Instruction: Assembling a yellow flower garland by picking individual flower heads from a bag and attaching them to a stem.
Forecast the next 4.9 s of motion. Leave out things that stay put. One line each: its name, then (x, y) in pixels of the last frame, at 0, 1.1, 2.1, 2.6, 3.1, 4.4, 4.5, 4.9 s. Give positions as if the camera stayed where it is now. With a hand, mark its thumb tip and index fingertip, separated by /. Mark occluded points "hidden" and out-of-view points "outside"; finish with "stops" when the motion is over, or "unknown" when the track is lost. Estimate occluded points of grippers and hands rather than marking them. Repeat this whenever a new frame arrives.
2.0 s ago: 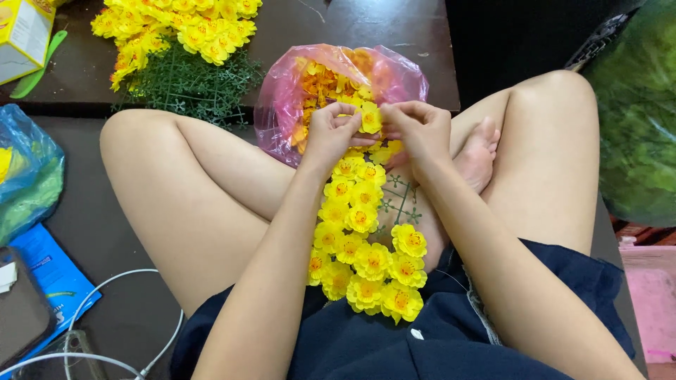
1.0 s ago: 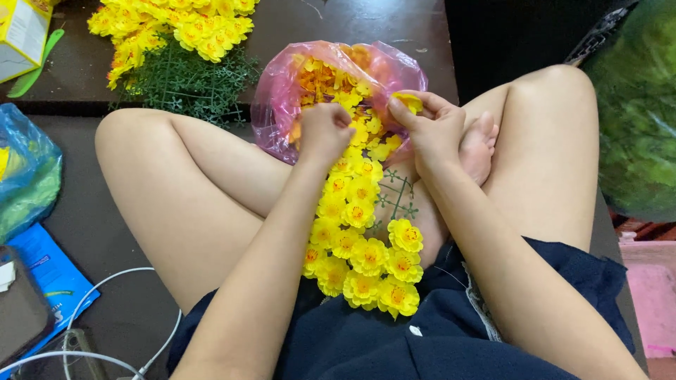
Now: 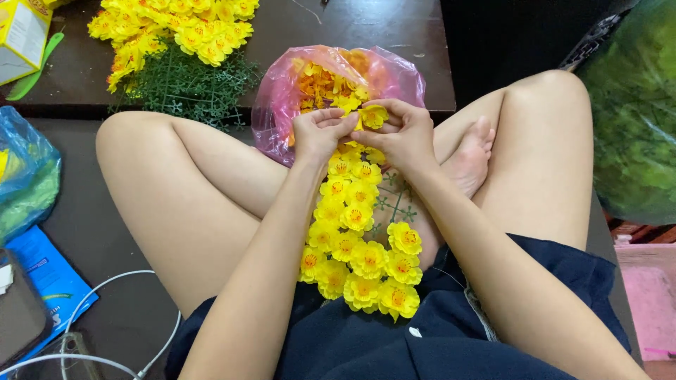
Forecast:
yellow fabric flower head: (373, 116) (391, 112) (397, 114) (407, 109) (397, 112) (391, 115) stops
left hand: (356, 115)/(340, 114) (372, 131)/(365, 123) (370, 128)/(367, 125) (339, 118)/(333, 119) (356, 115)/(355, 122) (373, 132)/(363, 124) stops
right hand: (353, 137)/(367, 103) (385, 103)/(387, 100) (376, 120)/(391, 106) (395, 121)/(403, 96) (375, 120)/(392, 102) (370, 120)/(383, 106) stops

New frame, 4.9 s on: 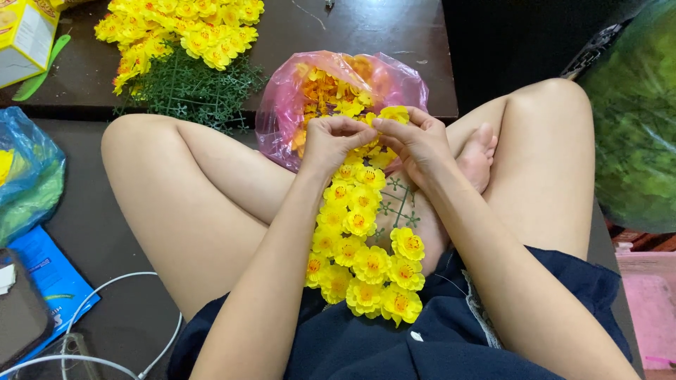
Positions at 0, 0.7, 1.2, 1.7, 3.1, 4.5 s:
yellow fabric flower head: (394, 116) (410, 110) (389, 109) (360, 119) (378, 115) (412, 156)
left hand: (379, 134)/(369, 127) (357, 129)/(346, 93) (349, 112)/(342, 99) (357, 107)/(356, 107) (359, 115)/(363, 118) (367, 236)/(372, 220)
right hand: (374, 121)/(387, 108) (388, 114)/(406, 101) (383, 109)/(383, 99) (359, 136)/(366, 122) (375, 119)/(390, 103) (410, 168)/(415, 143)

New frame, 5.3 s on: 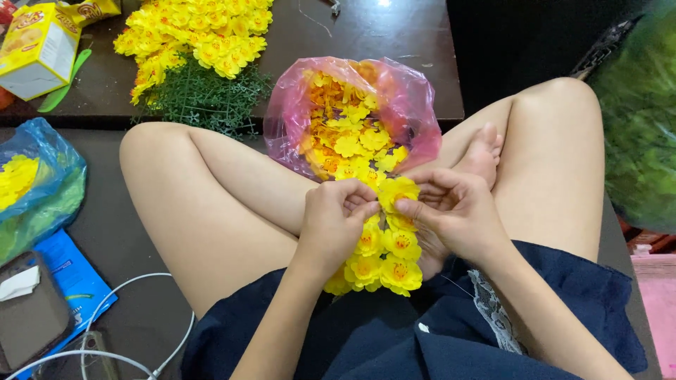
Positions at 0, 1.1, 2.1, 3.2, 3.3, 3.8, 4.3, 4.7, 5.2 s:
yellow flower garland on green plastic grid: (375, 234) (372, 242) (373, 238) (376, 236) (376, 236) (380, 238) (380, 238) (382, 232) (355, 251)
yellow fabric flower head: (397, 194) (383, 207) (384, 205) (382, 202) (383, 202) (385, 201) (387, 200) (399, 193) (369, 238)
left hand: (376, 206)/(375, 204) (375, 205)/(380, 195) (373, 201)/(379, 193) (369, 205)/(378, 191) (370, 204)/(381, 190) (373, 203)/(381, 189) (382, 200)/(383, 189) (387, 195)/(387, 188) (340, 157)/(340, 149)
right hand: (394, 208)/(399, 177) (383, 216)/(391, 204) (384, 214)/(391, 199) (383, 207)/(387, 202) (385, 207)/(390, 204) (387, 202)/(391, 202) (389, 199)/(395, 201) (397, 197)/(408, 192) (383, 157)/(385, 154)

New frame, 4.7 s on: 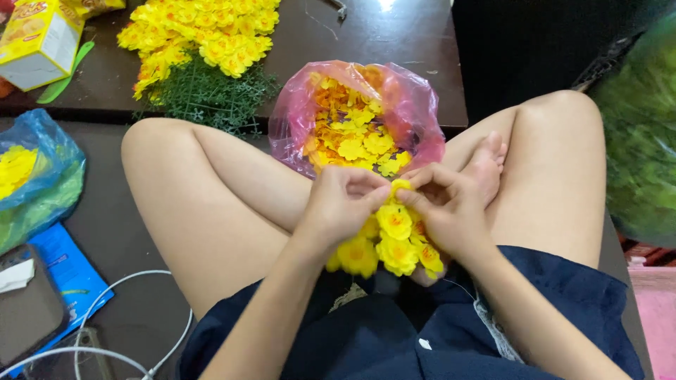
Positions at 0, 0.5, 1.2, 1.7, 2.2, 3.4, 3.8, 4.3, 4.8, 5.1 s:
yellow flower garland on green plastic grid: (381, 230) (357, 249) stops
yellow fabric flower head: (399, 191) (370, 235) stops
left hand: (386, 193)/(385, 186) (338, 153)/(338, 145) (316, 162)/(330, 152) (354, 150)/(363, 143) (377, 157)/(378, 156) (373, 146)/(371, 120) (368, 123)/(368, 119) (371, 125)/(375, 119) (365, 130)/(374, 120) (348, 121)/(347, 115)
right hand: (395, 195)/(407, 190) (382, 154)/(384, 151) (373, 180)/(370, 176) (408, 124)/(397, 114) (406, 115)/(404, 110) (388, 126)/(388, 120) (377, 128)/(382, 124) (379, 129)/(384, 130) (373, 129)/(382, 114) (380, 126)/(380, 117)

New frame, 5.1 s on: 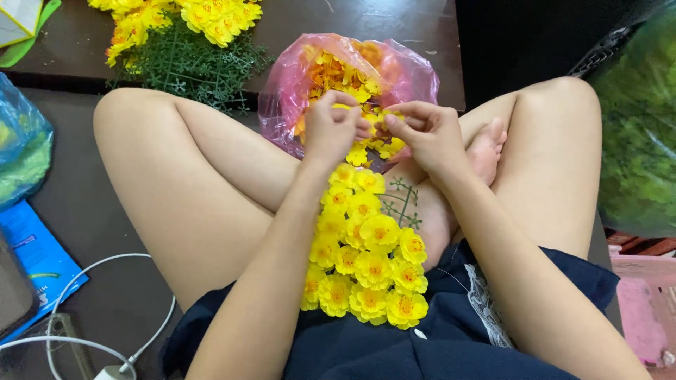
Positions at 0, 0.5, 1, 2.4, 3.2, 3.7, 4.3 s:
yellow fabric flower head: (389, 120) (400, 115) stops
left hand: (355, 110)/(355, 103) (344, 123)/(343, 116) (356, 106)/(352, 103) (377, 130)/(371, 126) (373, 128)/(380, 122) (383, 122)/(378, 127) (380, 128)/(378, 129)
right hand: (389, 117)/(389, 107) (395, 117)/(398, 106) (393, 117)/(400, 99) (388, 134)/(398, 105) (391, 126)/(405, 107) (392, 114)/(400, 101) (384, 127)/(400, 104)

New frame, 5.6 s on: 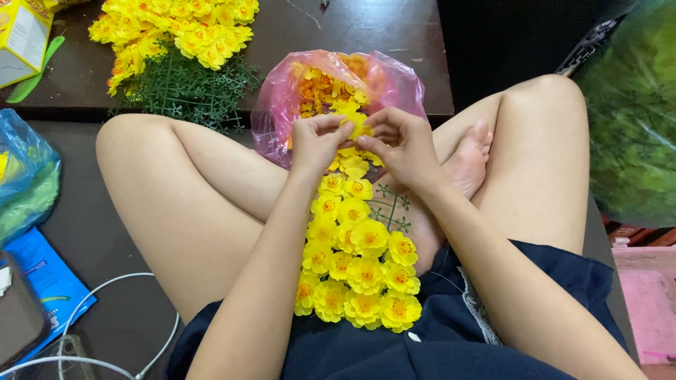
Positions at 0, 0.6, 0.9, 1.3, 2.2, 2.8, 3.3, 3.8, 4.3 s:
yellow fabric flower head: (358, 125) (362, 126) (366, 126) (367, 127) (394, 120) (388, 118) (388, 119) (387, 118) (381, 121)
left hand: (351, 123)/(345, 118) (358, 126)/(358, 116) (360, 129)/(363, 117) (359, 131)/(363, 119) (352, 157)/(357, 149) (356, 175)/(354, 154) (360, 179)/(356, 156) (358, 142)/(349, 130) (364, 139)/(349, 130)
right hand: (358, 141)/(362, 122) (361, 141)/(366, 128) (366, 139)/(371, 129) (367, 138)/(375, 127) (395, 116)/(388, 110) (374, 118)/(382, 112) (374, 119)/(381, 114) (372, 126)/(385, 107) (362, 150)/(377, 111)

